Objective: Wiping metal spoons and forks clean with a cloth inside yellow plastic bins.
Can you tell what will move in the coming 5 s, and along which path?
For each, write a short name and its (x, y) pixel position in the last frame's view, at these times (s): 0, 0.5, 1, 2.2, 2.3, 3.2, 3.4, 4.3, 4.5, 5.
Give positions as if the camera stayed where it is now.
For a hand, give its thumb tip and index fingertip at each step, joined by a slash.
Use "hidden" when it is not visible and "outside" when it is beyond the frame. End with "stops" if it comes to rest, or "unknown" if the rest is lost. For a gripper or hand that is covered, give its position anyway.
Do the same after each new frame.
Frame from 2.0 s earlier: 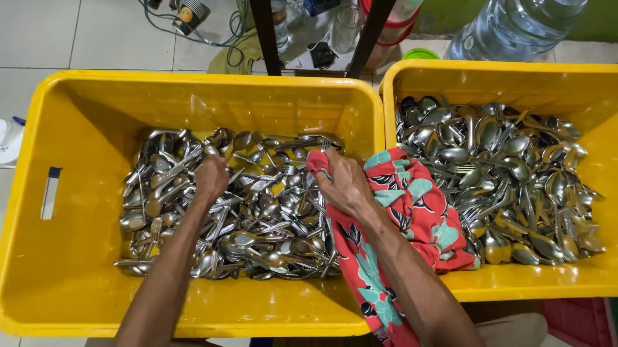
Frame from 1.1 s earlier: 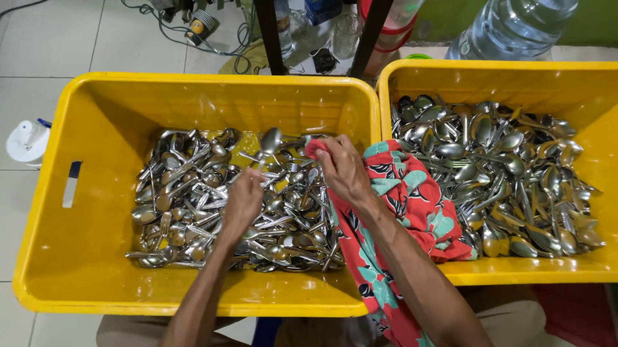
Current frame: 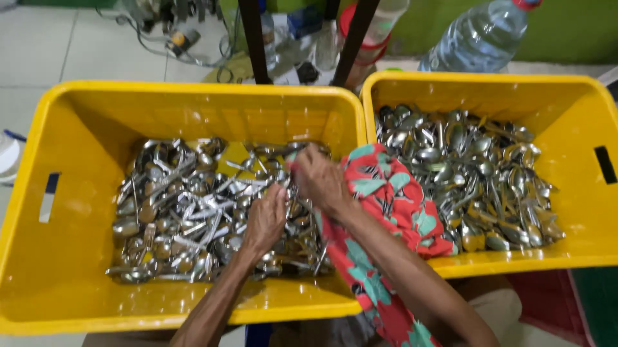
red floral cloth: (381, 217) (388, 215) (381, 217) (383, 218) (385, 213) (374, 227) (373, 224) (375, 230) (375, 229) (364, 231)
metal spoon: (288, 181) (290, 171) (284, 177) (285, 181) (288, 169) (311, 145) (312, 144) (327, 159) (341, 149) (325, 162)
left hand: (283, 193)/(285, 203) (280, 192)/(284, 200) (279, 191)/(281, 195) (276, 191)/(281, 202) (278, 191)/(283, 201) (299, 180)/(301, 186) (296, 163)/(294, 170) (316, 179)/(322, 195) (331, 184)/(325, 206) (297, 178)/(300, 190)
right hand: (305, 166)/(303, 162) (319, 142)/(317, 145) (296, 158)/(291, 161) (295, 154)/(291, 155) (306, 149)/(303, 147) (304, 164)/(308, 150) (307, 162)/(311, 161) (325, 142)/(322, 149) (345, 128)/(342, 131) (342, 143)/(341, 138)

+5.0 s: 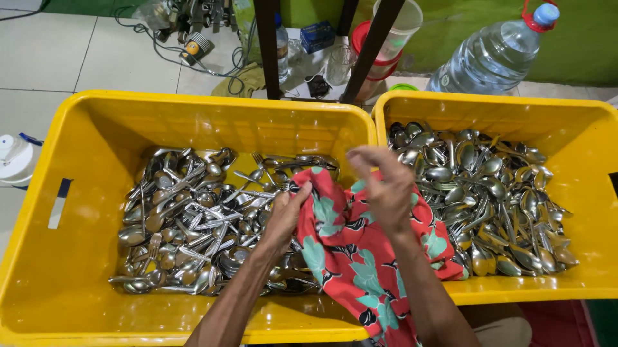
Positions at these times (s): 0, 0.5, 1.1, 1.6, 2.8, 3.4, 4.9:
red floral cloth: (369, 246) (373, 238) (372, 245) (372, 243) (369, 244) (384, 234) (390, 239)
metal spoon: (333, 175) (314, 190) (332, 169) (340, 164) (263, 151) (278, 151) (290, 174)
left hand: (304, 190)/(306, 201) (290, 184)/(290, 193) (318, 186)/(325, 179) (320, 192)/(334, 200) (269, 173)/(280, 178) (268, 174)/(283, 177) (290, 174)/(279, 203)
right hand: (352, 159)/(351, 154) (307, 241)/(303, 229) (326, 158)/(325, 163) (342, 140)/(338, 147) (295, 220)/(290, 211) (322, 158)/(318, 159) (285, 179)/(290, 189)

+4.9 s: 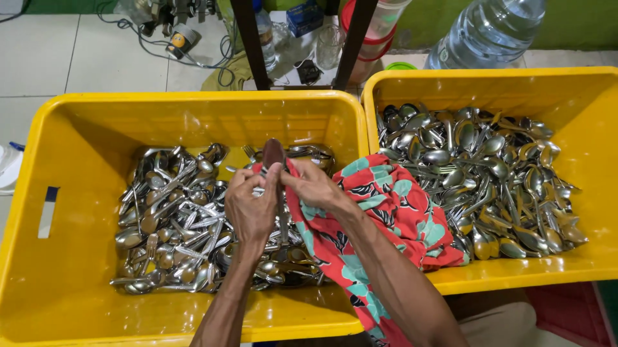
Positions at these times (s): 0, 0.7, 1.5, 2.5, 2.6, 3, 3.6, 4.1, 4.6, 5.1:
metal spoon: (275, 169) (174, 173) hidden hidden hidden hidden hidden hidden hidden hidden
metal spoon: hidden hidden hidden (239, 160) (249, 146) (253, 153) (272, 173) (280, 169) (271, 179) (272, 180)
left hand: (276, 168)/(268, 199) (148, 158)/(168, 159) (220, 186)/(218, 186) (226, 179)/(223, 182) (235, 166)/(239, 171) (244, 174)/(247, 181) (261, 182)/(272, 191) (264, 184)/(274, 194) (258, 183)/(270, 192) (266, 187)/(268, 196)
right hand: (270, 174)/(276, 184) (265, 193)/(272, 199) (285, 166)/(288, 170) (288, 148)/(287, 163) (289, 155)/(289, 152) (292, 150)/(295, 138) (277, 158)/(277, 159) (290, 145)/(293, 138) (274, 164)/(273, 160) (277, 165)/(278, 165)

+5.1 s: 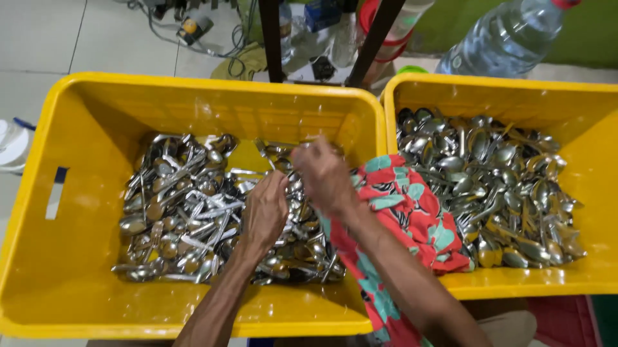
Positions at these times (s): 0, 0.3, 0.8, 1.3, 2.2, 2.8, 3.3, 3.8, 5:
red floral cloth: (396, 227) (395, 226) (393, 228) (396, 229) (397, 230) (397, 226) (393, 226) (383, 227) (393, 234)
metal spoon: (291, 173) (300, 160) (295, 162) (315, 140) (303, 150) (286, 149) (274, 172) (264, 180) (268, 179)
left hand: (284, 180)/(285, 190) (280, 180)/(283, 189) (272, 178)/(279, 184) (329, 203)/(339, 197) (309, 202)/(317, 211) (267, 172)/(280, 170) (262, 167)/(268, 173) (257, 161)/(266, 173) (265, 165)/(270, 182)
right hand: (298, 159)/(299, 159) (322, 145)/(320, 146) (310, 152)/(308, 152) (326, 139)/(326, 137) (308, 149)/(309, 142) (282, 187)/(277, 187) (304, 152)/(302, 146) (282, 188)/(281, 187) (284, 182)/(286, 202)

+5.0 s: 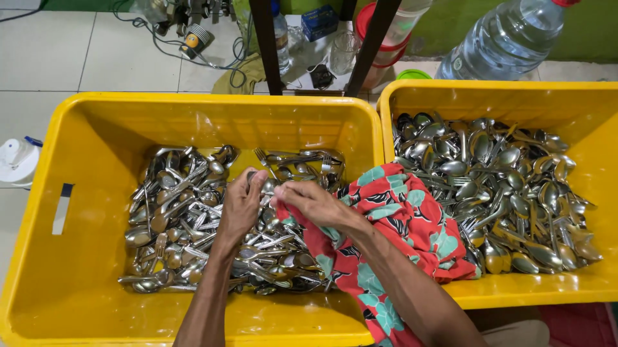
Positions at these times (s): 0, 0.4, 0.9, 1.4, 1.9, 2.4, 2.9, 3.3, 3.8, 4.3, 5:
red floral cloth: (388, 236) (390, 234) (378, 238) (370, 237) (371, 241) (376, 239) (372, 241) (376, 240) (387, 236) (383, 240) (390, 234)
metal spoon: (263, 187) (257, 191) (279, 208) (280, 210) (264, 186) (266, 198) (263, 187) (259, 198) (297, 129) (248, 173) (297, 191)
left hand: (260, 174)/(266, 189) (231, 171)/(240, 182) (281, 191)/(288, 204) (274, 192)/(283, 204) (271, 182)/(275, 197) (259, 178)/(265, 192) (266, 178)/(270, 194) (247, 172)/(254, 187) (317, 211)/(318, 224) (263, 178)/(281, 168) (291, 200)/(304, 208)
right hand: (278, 189)/(280, 209) (295, 188)/(287, 182) (315, 161)/(303, 159) (334, 175)/(309, 159) (316, 184)/(311, 190) (288, 201)/(297, 221) (290, 195)/(283, 199) (283, 209)/(293, 223) (308, 163)/(312, 184) (274, 198)/(284, 210) (304, 156)/(306, 160)

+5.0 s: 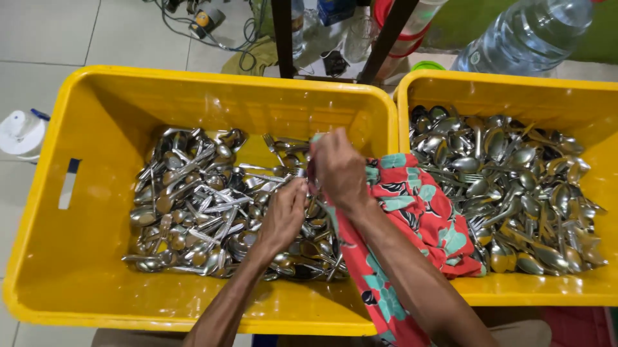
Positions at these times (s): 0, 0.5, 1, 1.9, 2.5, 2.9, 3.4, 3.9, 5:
metal spoon: (307, 178) (291, 165) hidden hidden hidden hidden hidden hidden hidden
metal spoon: hidden hidden hidden hidden hidden (250, 163) (238, 145) (276, 146) (299, 171)
left hand: (301, 187)/(313, 197) (283, 180)/(286, 180) (313, 137)/(343, 138) (190, 170)/(193, 163) (180, 151)/(183, 154) (230, 178)/(228, 182) (229, 172)/(222, 169) (262, 178)/(269, 182) (289, 184)/(297, 198)
right hand: (317, 143)/(319, 148) (328, 154)/(329, 151) (331, 155)/(315, 142) (331, 144)/(320, 140) (327, 138)/(317, 138) (329, 132)/(318, 137) (316, 147)/(321, 156) (335, 133)/(324, 138) (318, 147)/(319, 147)

